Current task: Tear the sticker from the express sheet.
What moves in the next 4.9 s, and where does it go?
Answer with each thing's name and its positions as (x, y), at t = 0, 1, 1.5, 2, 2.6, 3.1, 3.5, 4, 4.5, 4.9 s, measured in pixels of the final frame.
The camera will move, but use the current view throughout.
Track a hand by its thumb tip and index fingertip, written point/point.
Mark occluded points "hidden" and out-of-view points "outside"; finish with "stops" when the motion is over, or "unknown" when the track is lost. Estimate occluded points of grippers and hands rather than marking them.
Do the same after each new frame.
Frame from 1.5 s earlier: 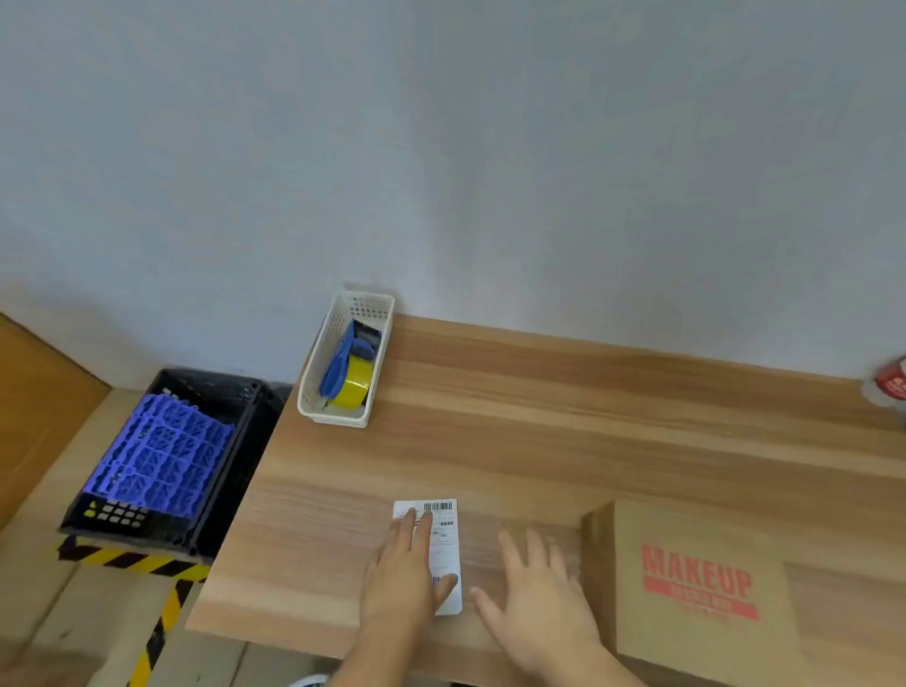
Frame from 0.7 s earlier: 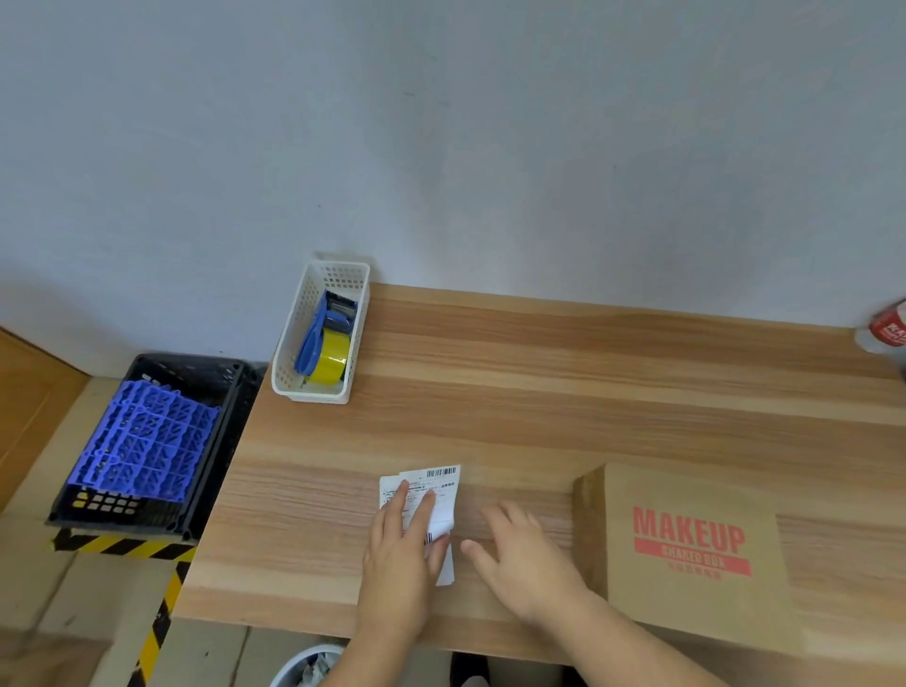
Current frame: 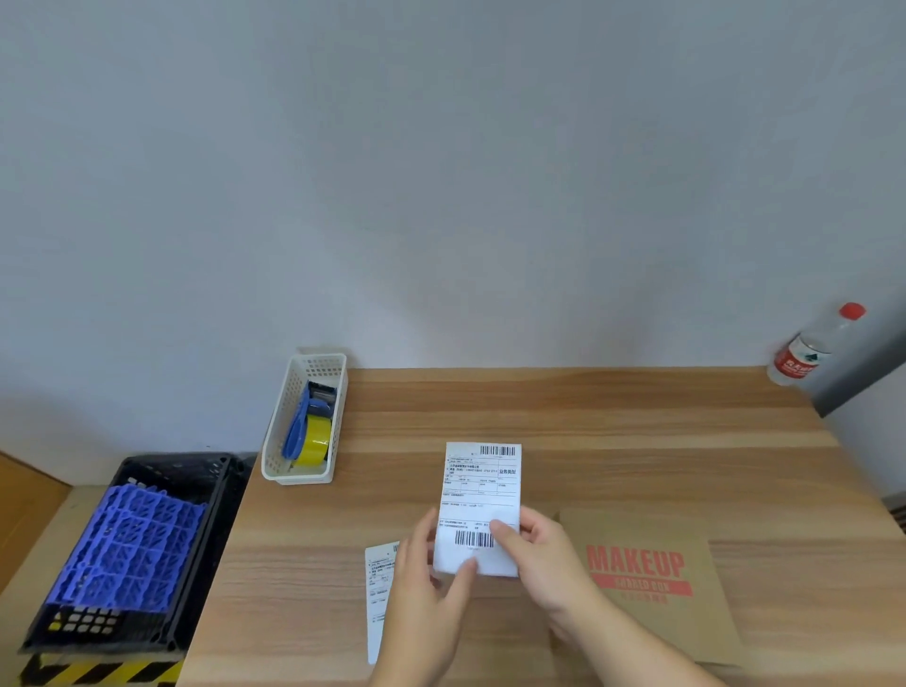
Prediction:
white printed shipping label sticker: (480, 509) (502, 500) (507, 502) (500, 504) (488, 500) (475, 573) (474, 570) (487, 503) (515, 485) (526, 471)
translucent white backing paper: hidden hidden hidden hidden hidden (480, 578) (481, 575) (454, 491) (455, 511) (437, 512)
left hand: (470, 563)/(448, 511) (463, 558)/(465, 559) (466, 552)/(473, 553) (464, 551)/(470, 548) (464, 538)/(471, 538) (463, 530)/(473, 538) (463, 529)/(469, 541) (442, 527)/(448, 537) (403, 531)/(410, 541) (376, 552)/(385, 561)
right hand: (495, 526)/(482, 517) (519, 525)/(510, 514) (523, 515)/(513, 507) (517, 514)/(507, 506) (509, 517)/(514, 503) (467, 524)/(468, 528) (473, 521)/(469, 531) (523, 477)/(512, 483) (557, 442)/(547, 451) (584, 436)/(574, 442)

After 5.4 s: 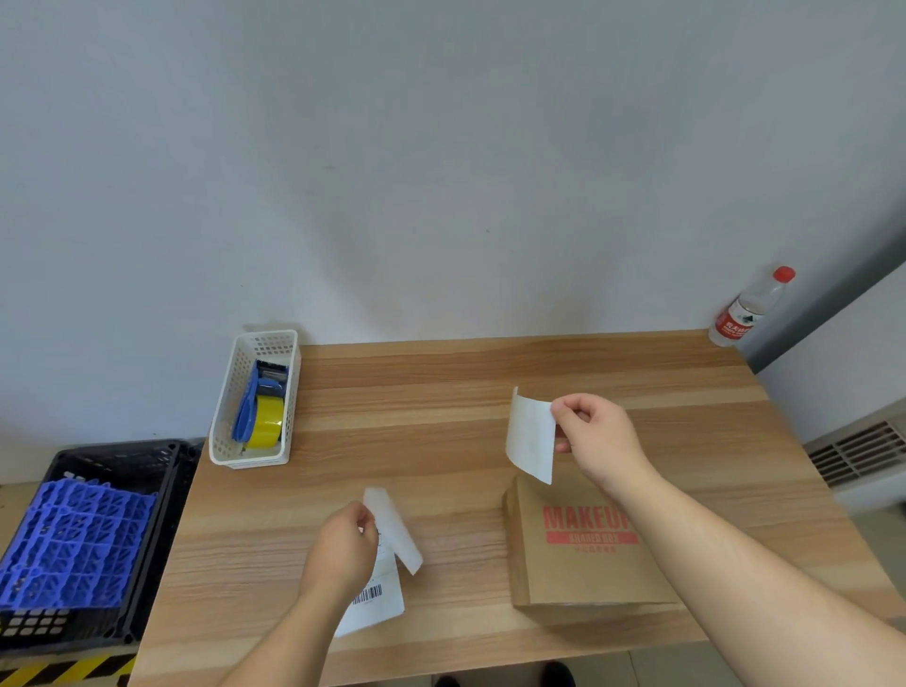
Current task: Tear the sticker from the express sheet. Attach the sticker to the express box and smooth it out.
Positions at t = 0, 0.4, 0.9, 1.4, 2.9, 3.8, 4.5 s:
white printed shipping label sticker: (531, 436) (518, 455) (533, 455) (563, 476) (608, 528) stops
translucent white backing paper: (394, 530) (403, 546) (342, 558) stops
left hand: (363, 521)/(370, 530) (397, 517)/(396, 525) (523, 430)/(527, 451) (545, 480)/(552, 470) (544, 539)/(533, 490) stops
right hand: (559, 406)/(548, 413) (560, 431)/(549, 438) (556, 465)/(546, 466) (580, 518)/(566, 510) (637, 520)/(632, 526) (632, 529)/(632, 540) (633, 518)/(641, 528)

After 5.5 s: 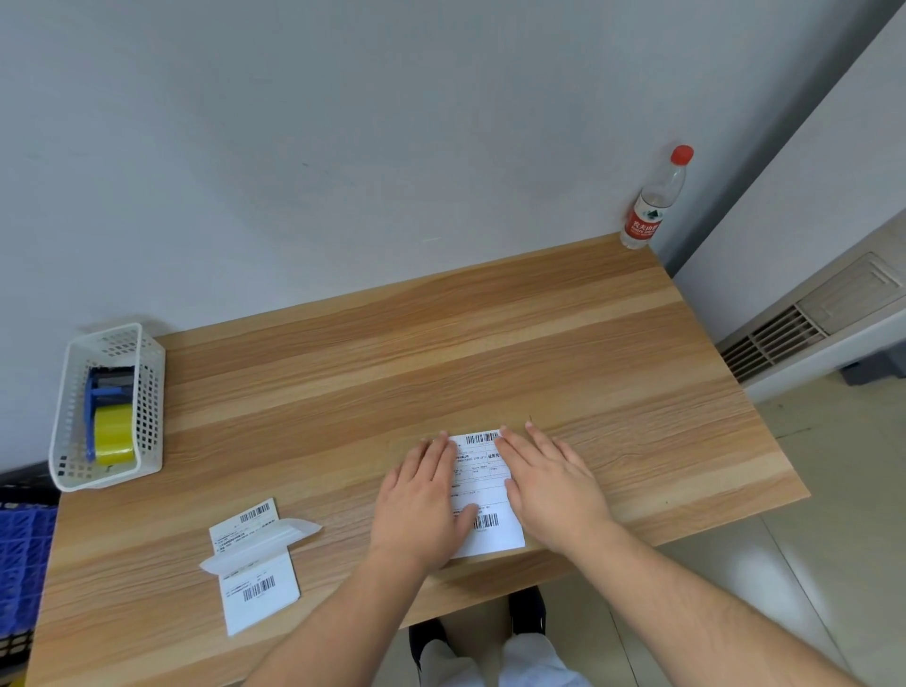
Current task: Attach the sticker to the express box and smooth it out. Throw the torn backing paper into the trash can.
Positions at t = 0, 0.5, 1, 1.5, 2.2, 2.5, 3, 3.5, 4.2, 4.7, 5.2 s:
translucent white backing paper: (260, 545) (260, 545) (260, 545) (260, 545) (260, 545) (260, 545) (260, 545) (260, 545) (260, 545) (273, 538) (282, 535)
left hand: (473, 501)/(449, 438) (472, 510)/(474, 462) (449, 516)/(452, 474) (464, 569)/(473, 515) (461, 603)/(482, 548) (442, 629)/(461, 564) (455, 642)/(483, 567) (423, 654)/(446, 577) (277, 604)/(280, 549) (247, 561)/(234, 522) (250, 560)/(253, 537)
right hand: (512, 481)/(503, 441) (504, 516)/(490, 476) (517, 509)/(511, 463) (525, 539)/(509, 500) (523, 590)/(500, 542) (545, 596)/(524, 542) (528, 609)/(507, 556) (541, 599)/(531, 554) (340, 579)/(336, 539) (272, 548)/(287, 508) (280, 525)/(299, 494)

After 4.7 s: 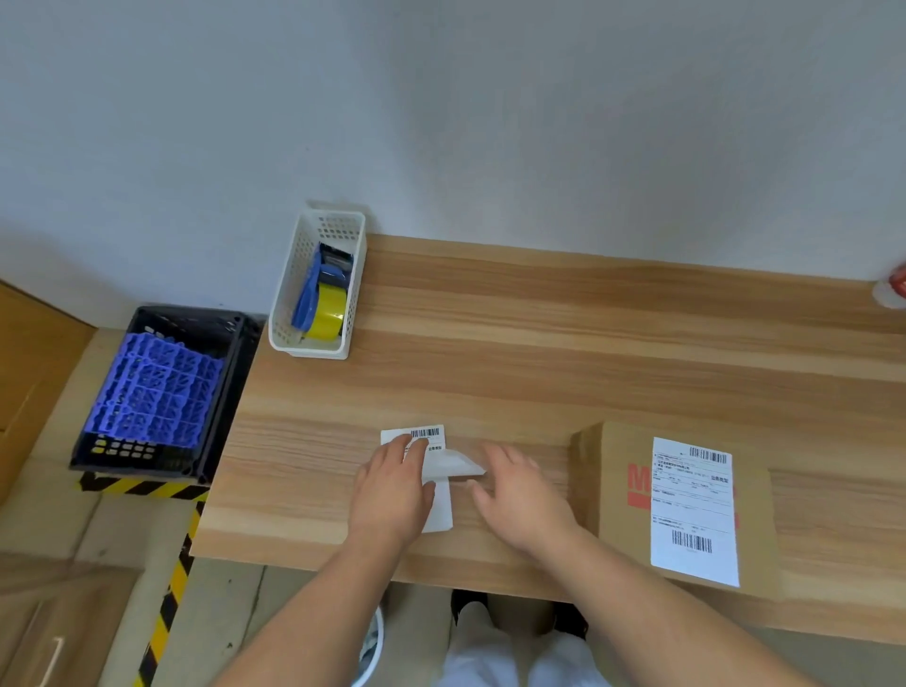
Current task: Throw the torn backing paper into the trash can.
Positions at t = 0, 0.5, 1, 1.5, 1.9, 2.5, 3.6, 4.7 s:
translucent white backing paper: (442, 463) (446, 463) (463, 480) (504, 482) (472, 513) (468, 658) outside outside
left hand: (430, 478)/(420, 436) (422, 476)/(425, 455) (438, 475)/(456, 468) (513, 498)/(513, 487) (474, 546)/(486, 554) outside outside outside
right hand: (473, 479)/(481, 444) (473, 458)/(483, 433) (474, 476)/(466, 481) (514, 491)/(513, 480) (494, 533)/(483, 535) outside outside outside/(276, 677)

